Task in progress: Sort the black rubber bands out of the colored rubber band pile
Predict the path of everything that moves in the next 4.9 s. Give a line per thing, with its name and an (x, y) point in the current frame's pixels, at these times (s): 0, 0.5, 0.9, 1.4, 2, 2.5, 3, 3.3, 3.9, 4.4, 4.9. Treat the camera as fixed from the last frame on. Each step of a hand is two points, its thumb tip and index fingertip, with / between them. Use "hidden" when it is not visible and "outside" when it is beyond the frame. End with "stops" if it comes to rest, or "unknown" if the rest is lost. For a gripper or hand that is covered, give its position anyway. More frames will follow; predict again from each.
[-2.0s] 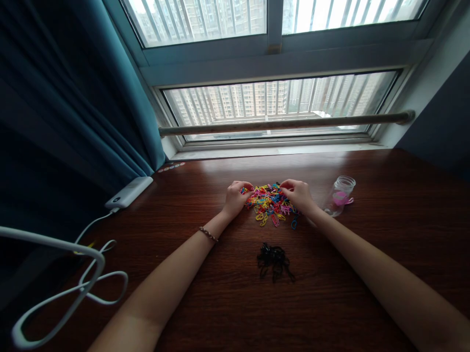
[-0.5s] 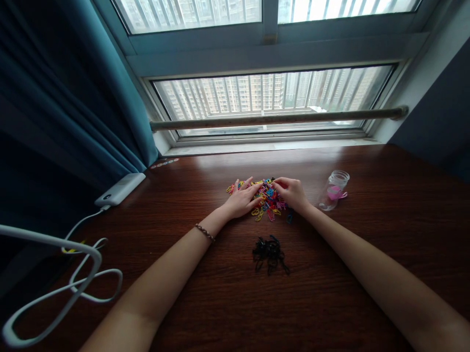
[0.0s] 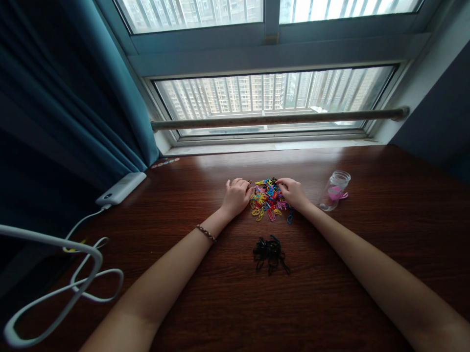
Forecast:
black rubber band: hidden hidden hidden hidden (255, 199) (281, 234) hidden hidden hidden hidden hidden
left hand: (253, 189)/(253, 188) (248, 189)/(250, 186) (247, 189)/(249, 191) (243, 183)/(243, 182) (257, 196)/(258, 198) (277, 238)/(284, 235) (251, 189)/(255, 187) (248, 189)/(248, 189) (247, 190)/(248, 191) (245, 184)/(245, 182) (244, 181)/(244, 180)
right hand: (280, 185)/(274, 183) (281, 186)/(274, 187) (285, 180)/(280, 180) (270, 181)/(270, 189) (279, 182)/(275, 183) (278, 187)/(272, 186) (283, 181)/(277, 181) (285, 178)/(279, 178) (281, 183)/(277, 187) (280, 174)/(276, 182) (265, 190)/(264, 202)

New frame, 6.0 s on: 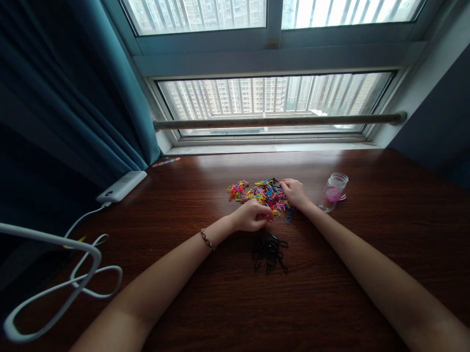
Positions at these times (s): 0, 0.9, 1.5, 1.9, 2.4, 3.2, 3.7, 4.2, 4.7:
black rubber band: hidden hidden (274, 180) (271, 184) (263, 221) hidden hidden hidden hidden
left hand: (267, 221)/(273, 224) (247, 187)/(249, 183) (248, 188)/(252, 186) (247, 187)/(250, 183) (247, 188)/(251, 186) (269, 216)/(278, 212) (273, 226)/(281, 221) (255, 191)/(258, 192) (254, 190)/(257, 191)
right hand: (281, 182)/(278, 184) (287, 180)/(281, 181) (280, 176)/(277, 180) (274, 180)/(272, 186) (273, 219)/(261, 217) (279, 185)/(274, 183) (278, 183)/(275, 183) (271, 189)/(273, 203) (277, 181)/(274, 184)

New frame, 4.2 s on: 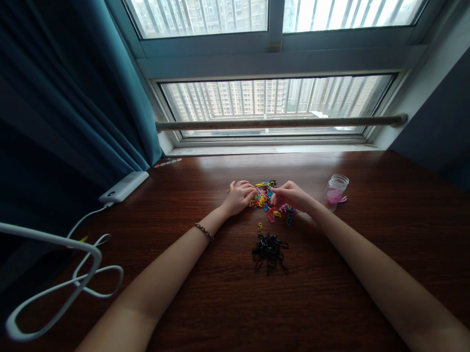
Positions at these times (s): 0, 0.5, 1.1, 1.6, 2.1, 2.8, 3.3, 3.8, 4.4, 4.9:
black rubber band: hidden hidden (281, 182) (281, 182) (261, 229) hidden hidden hidden hidden hidden
black rubber band: hidden hidden hidden hidden hidden hidden (254, 187) (252, 187) (252, 187) (272, 211)
left hand: (256, 192)/(258, 193) (255, 191)/(258, 192) (267, 210)/(269, 206) (271, 231)/(276, 227) (262, 198)/(266, 190) (259, 193)/(262, 188) (253, 191)/(255, 191) (251, 190)/(251, 189) (251, 190)/(250, 189) (271, 211)/(275, 208)
right hand: (272, 190)/(274, 204) (278, 182)/(275, 185) (282, 181)/(278, 185) (286, 174)/(281, 181) (267, 216)/(263, 225) (277, 186)/(276, 193) (278, 187)/(277, 191) (280, 181)/(276, 186) (269, 216)/(265, 225) (273, 185)/(272, 196)

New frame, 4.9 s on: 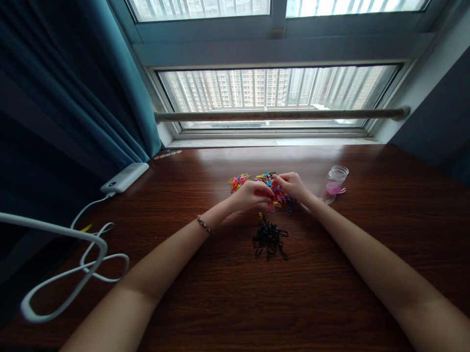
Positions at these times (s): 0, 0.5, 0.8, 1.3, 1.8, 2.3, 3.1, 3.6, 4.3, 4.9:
black rubber band: (272, 200) (271, 222) hidden hidden hidden hidden hidden hidden hidden hidden
black rubber band: hidden (274, 173) (274, 173) (274, 173) (277, 174) (277, 173) (270, 183) hidden hidden hidden
left hand: (271, 200)/(275, 198) (271, 220)/(275, 220) (268, 195)/(269, 196) (263, 193)/(268, 184) (261, 189)/(265, 186) (261, 189)/(264, 184) (260, 187)/(261, 182) (260, 188)/(262, 184) (257, 182)/(260, 177) (273, 212)/(276, 214)
right hand: (273, 176)/(273, 187) (277, 178)/(274, 178) (278, 179)/(275, 177) (278, 177)/(274, 178) (279, 174)/(277, 176) (280, 174)/(277, 176) (270, 182)/(271, 194) (273, 174)/(270, 185) (268, 184)/(265, 180) (270, 183)/(268, 181)

